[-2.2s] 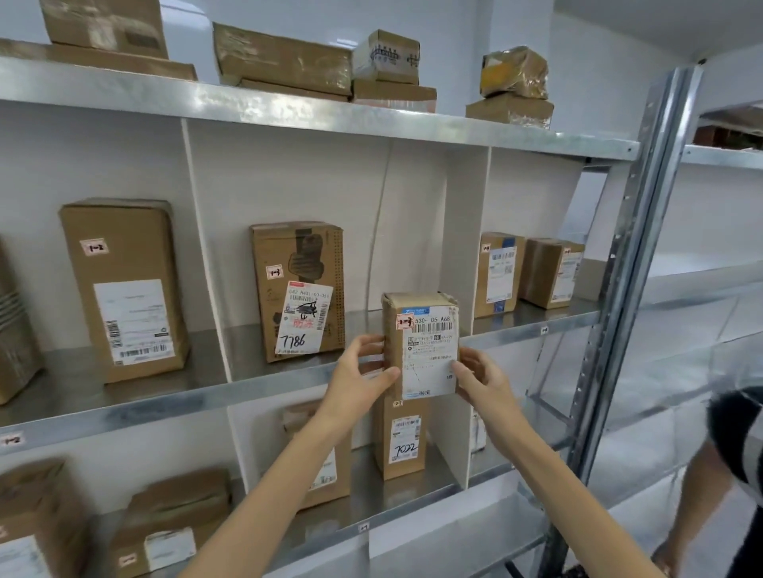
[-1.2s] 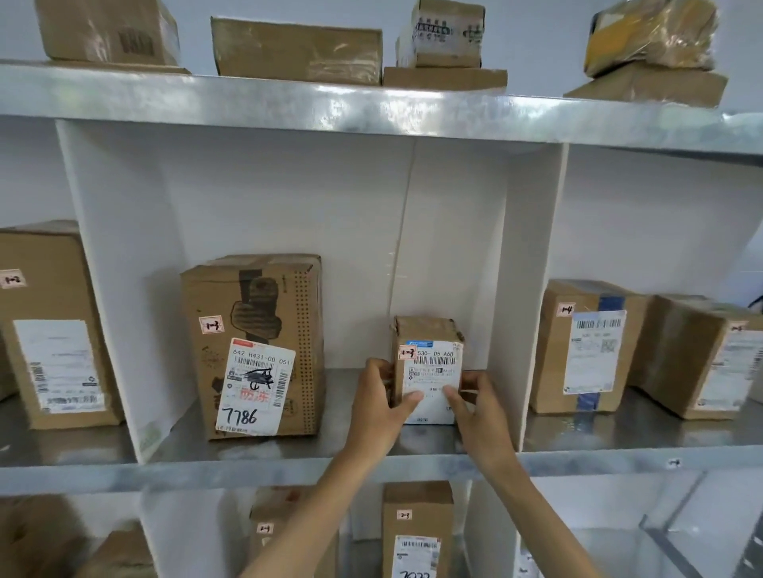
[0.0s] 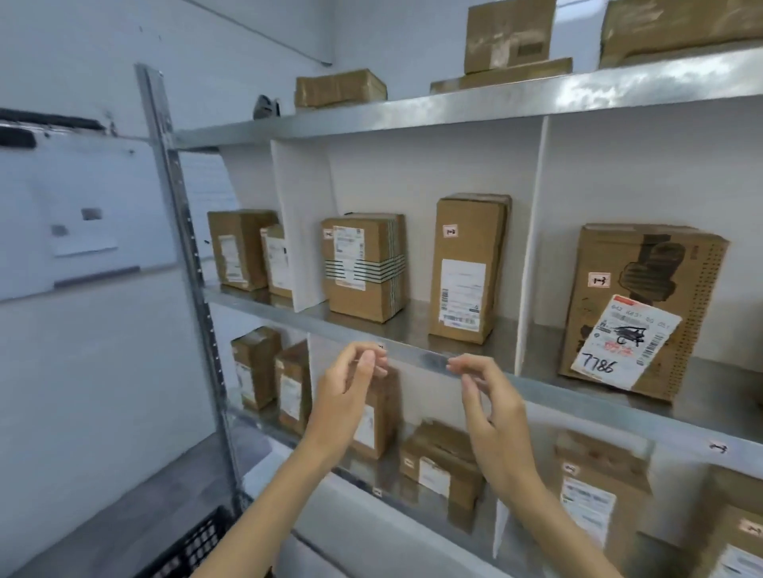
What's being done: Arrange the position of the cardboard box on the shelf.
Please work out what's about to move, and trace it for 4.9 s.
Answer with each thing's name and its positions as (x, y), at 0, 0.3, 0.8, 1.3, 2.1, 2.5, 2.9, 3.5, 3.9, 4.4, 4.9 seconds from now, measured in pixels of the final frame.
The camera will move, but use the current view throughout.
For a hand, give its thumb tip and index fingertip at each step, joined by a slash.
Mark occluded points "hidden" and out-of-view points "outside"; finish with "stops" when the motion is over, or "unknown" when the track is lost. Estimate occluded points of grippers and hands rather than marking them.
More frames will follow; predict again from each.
left hand: (371, 351)/(387, 357) (233, 349)/(251, 350) (193, 298)/(205, 296) (226, 276)/(233, 267) (279, 277)/(276, 253) (227, 258)/(218, 237) (234, 266)/(221, 244) (208, 328)/(208, 310) (225, 338)/(226, 320) (256, 338)/(256, 317) (325, 302)/(317, 267)
right hand: (461, 381)/(445, 367) (364, 367)/(346, 365) (270, 311)/(257, 306) (243, 302)/(236, 285) (280, 281)/(302, 256) (239, 283)/(247, 255) (242, 275)/(256, 255) (227, 341)/(219, 325) (242, 344)/(235, 327) (276, 334)/(267, 319) (363, 306)/(365, 282)

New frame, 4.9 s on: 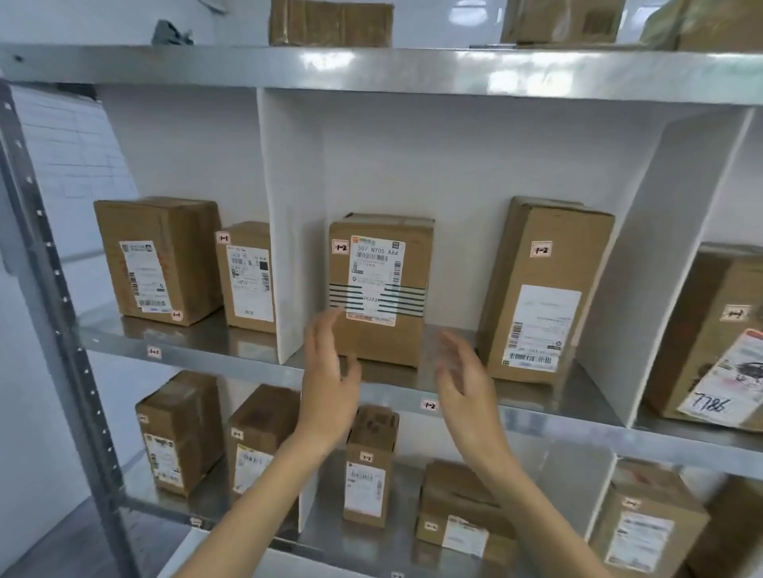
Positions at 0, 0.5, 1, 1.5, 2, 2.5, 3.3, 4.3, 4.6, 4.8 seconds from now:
tall cardboard box with 1-2 sticker: (544, 291) (544, 291) (541, 289) (540, 293) (560, 297) stops
left hand: (355, 354)/(345, 303) (387, 366)/(401, 321) (494, 373)/(492, 323) (497, 368)/(494, 324) (751, 421)/outside outside outside outside outside outside
right hand: (433, 360)/(431, 324) (509, 345)/(517, 311) (552, 357)/(556, 327) (561, 364)/(558, 333) outside outside outside outside outside outside

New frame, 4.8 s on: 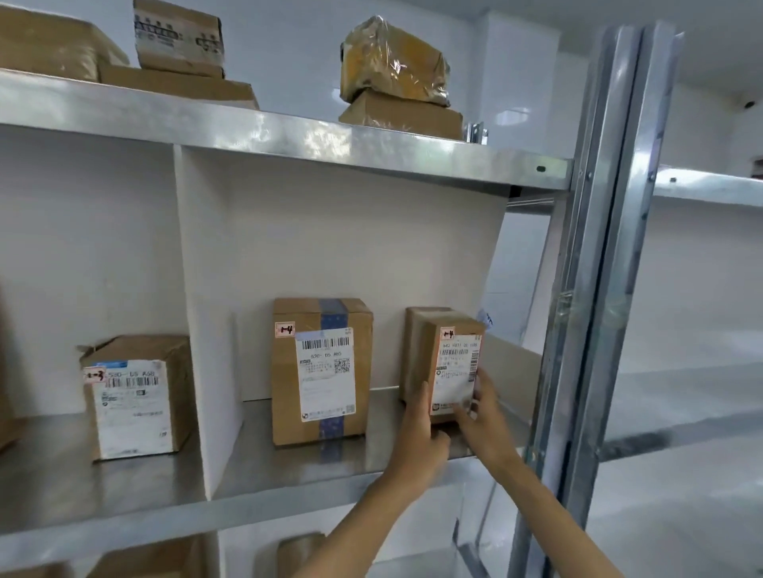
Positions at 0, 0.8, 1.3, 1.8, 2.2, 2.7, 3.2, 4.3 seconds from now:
left hand: (440, 436)/(434, 372) outside outside outside outside outside outside outside
right hand: (457, 405)/(466, 362) outside/(393, 560) outside outside outside outside outside outside

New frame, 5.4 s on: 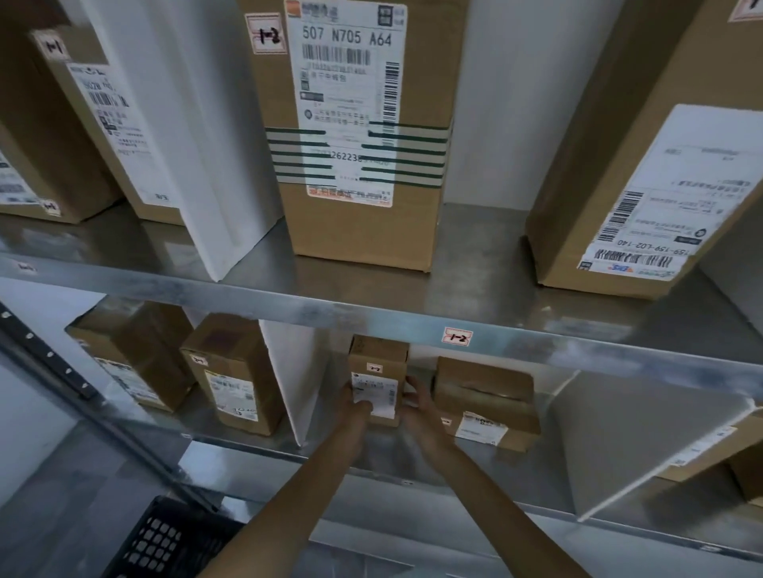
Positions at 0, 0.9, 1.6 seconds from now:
left hand: (366, 412)/(363, 387) (328, 454)/(338, 451) (95, 376)/(67, 352)
right hand: (396, 409)/(396, 379) (323, 481)/(312, 479) (96, 382)/(120, 358)

